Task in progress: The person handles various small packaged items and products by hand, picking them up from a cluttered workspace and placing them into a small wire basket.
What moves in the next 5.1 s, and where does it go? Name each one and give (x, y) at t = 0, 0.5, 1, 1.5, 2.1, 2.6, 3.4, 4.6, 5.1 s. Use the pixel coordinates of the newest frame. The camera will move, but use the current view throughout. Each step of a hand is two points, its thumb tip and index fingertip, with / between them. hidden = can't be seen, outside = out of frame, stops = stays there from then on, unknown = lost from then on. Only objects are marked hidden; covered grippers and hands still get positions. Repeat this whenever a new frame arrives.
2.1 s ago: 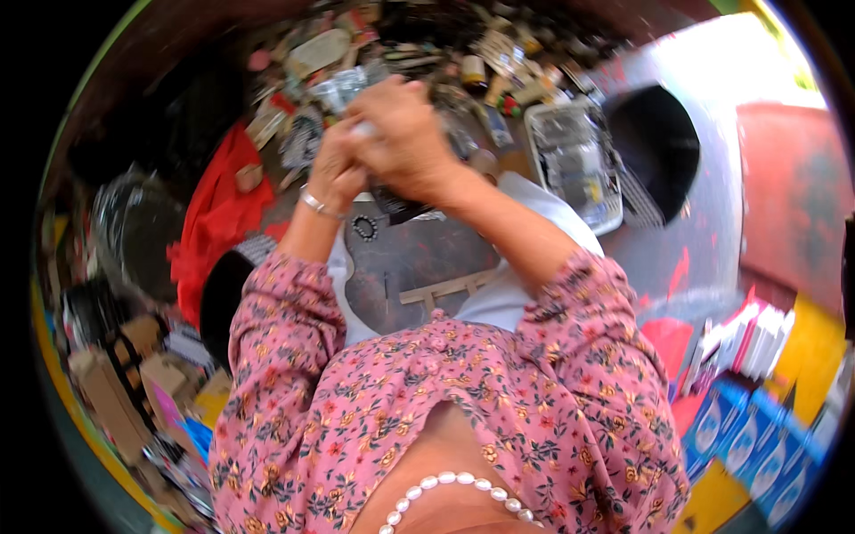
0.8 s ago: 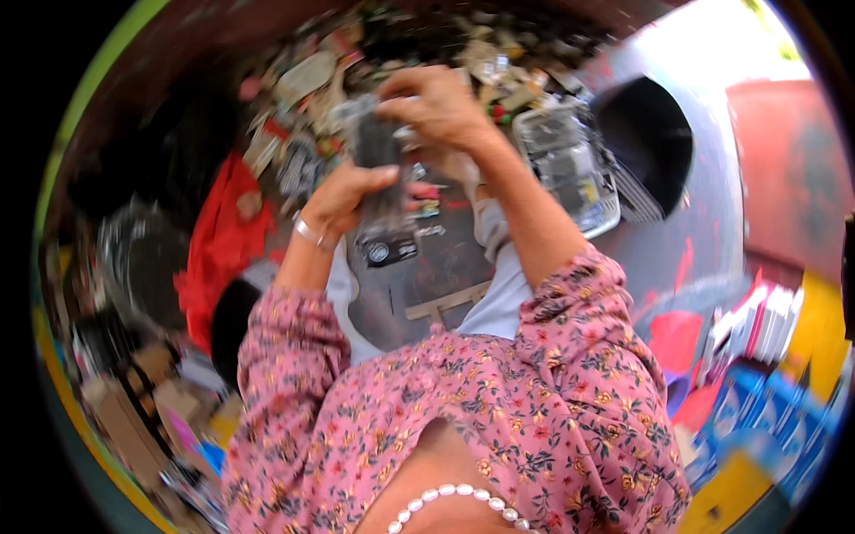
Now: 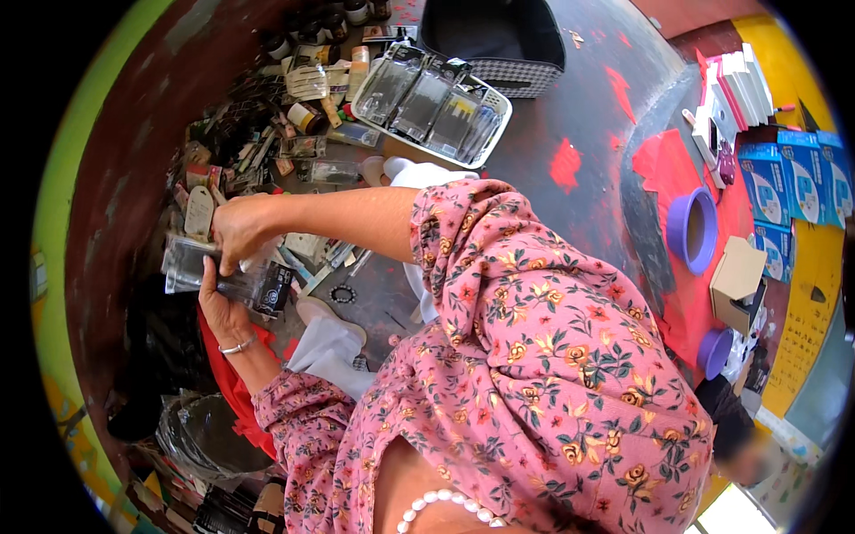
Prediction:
clear packet of black pen refills: (227, 271) (221, 253) (395, 98) (484, 133) (484, 128) (483, 131) (481, 133) hidden hidden
clear packet of black pen refills: hidden (189, 273) (232, 274) (243, 270) (249, 272) (245, 276) (247, 277) (241, 261) (236, 249)
crumpled white cloth: (261, 254) (255, 240) (440, 92) (505, 154) (508, 155) (506, 176) hidden hidden (409, 107)
left hand: (207, 258)/(218, 244) (192, 256)/(209, 230) (216, 253)/(220, 232) (232, 248)/(237, 229) (240, 249)/(245, 231) (236, 254)/(241, 236) (238, 253)/(243, 237) (238, 258)/(229, 227) (223, 244)/(227, 218)
right hand: (232, 271)/(239, 251) (220, 252)/(228, 245) (419, 66)/(422, 68) (488, 126)/(501, 130) (491, 128)/(501, 130) (481, 150)/(497, 149) (485, 147)/(494, 113) (485, 150)/(492, 122) (386, 65)/(401, 82)

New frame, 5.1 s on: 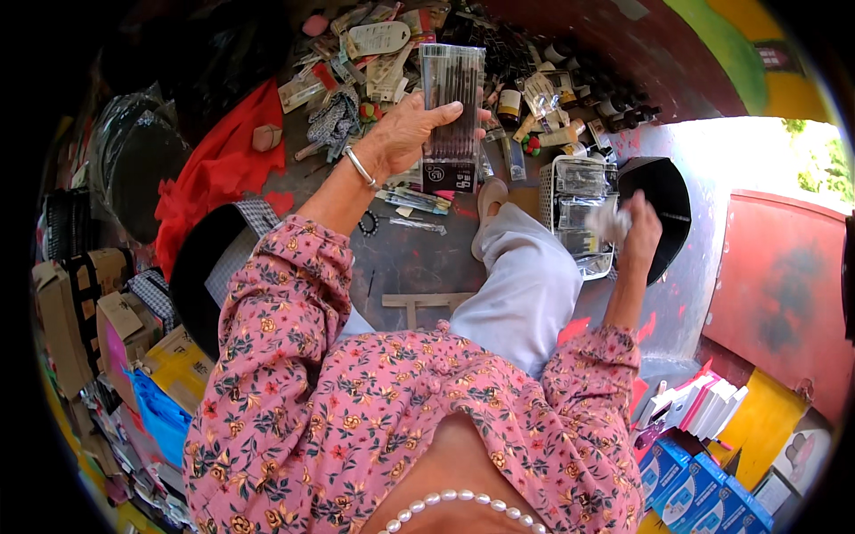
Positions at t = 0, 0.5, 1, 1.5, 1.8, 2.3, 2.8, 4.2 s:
clear packet of black pen refills: (450, 117) (467, 150) (408, 86) (432, 118) (454, 123) (431, 164) (427, 103) (578, 265)
crumpled white cloth: (611, 223) (550, 98) (454, 128) (479, 148) (473, 151) (478, 149) (483, 148) (562, 283)
left hand: (463, 104)/(475, 95) (483, 137)/(503, 112) (395, 60)/(437, 56) (425, 70)/(461, 80) (437, 75)/(450, 81) (425, 95)/(464, 103) (408, 72)/(440, 76) (434, 102)/(459, 114)
right hand: (638, 195)/(626, 209) (568, 54)/(578, 51) (404, 155)/(410, 149) (468, 92)/(456, 115) (462, 105)/(465, 125) (433, 80)/(458, 70) (474, 95)/(461, 105) (588, 262)/(594, 274)

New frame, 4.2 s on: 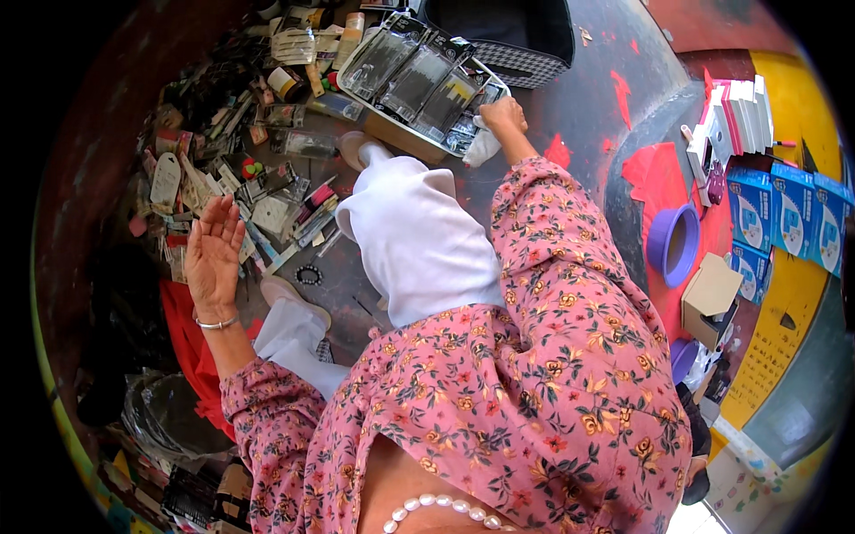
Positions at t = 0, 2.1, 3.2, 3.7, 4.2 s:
crumpled white cloth: (481, 146) (218, 274) (220, 302) (223, 296) (229, 292)
clear packet of black pen refills: hidden (309, 146) (309, 146) (306, 147) (251, 141)
left hand: (195, 223)/(217, 198) (190, 270)/(194, 256) (194, 285)/(201, 270) (196, 281)/(205, 268) (210, 267)/(201, 260)
right hand: (480, 107)/(500, 108) (187, 235)/(195, 221) (315, 137)/(323, 134) (322, 149)/(326, 135) (261, 152)/(258, 145)

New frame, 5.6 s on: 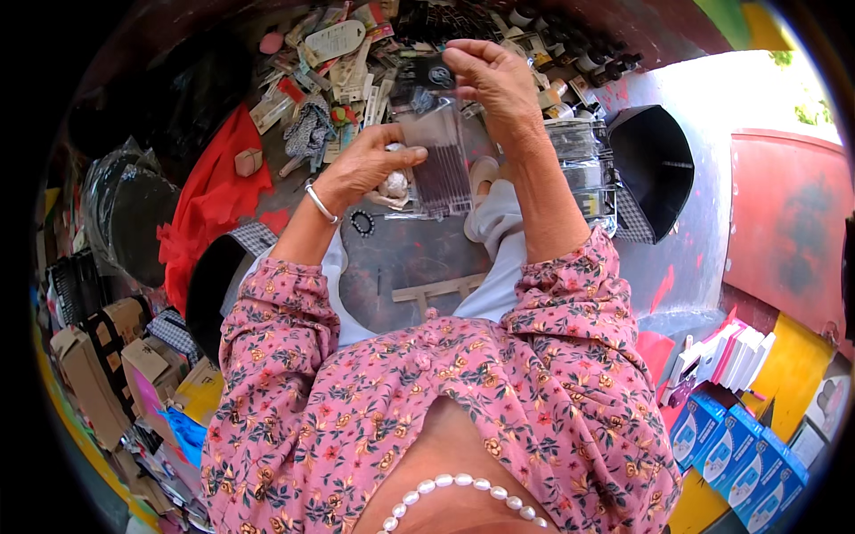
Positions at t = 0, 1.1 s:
crumpled white cloth: (394, 180) (441, 111)
clear packet of black pen refills: (434, 140) (367, 106)
left hand: (428, 149)/(429, 146) (357, 89)/(369, 89)
right hand: (447, 54)/(449, 47) (459, 82)/(456, 54)

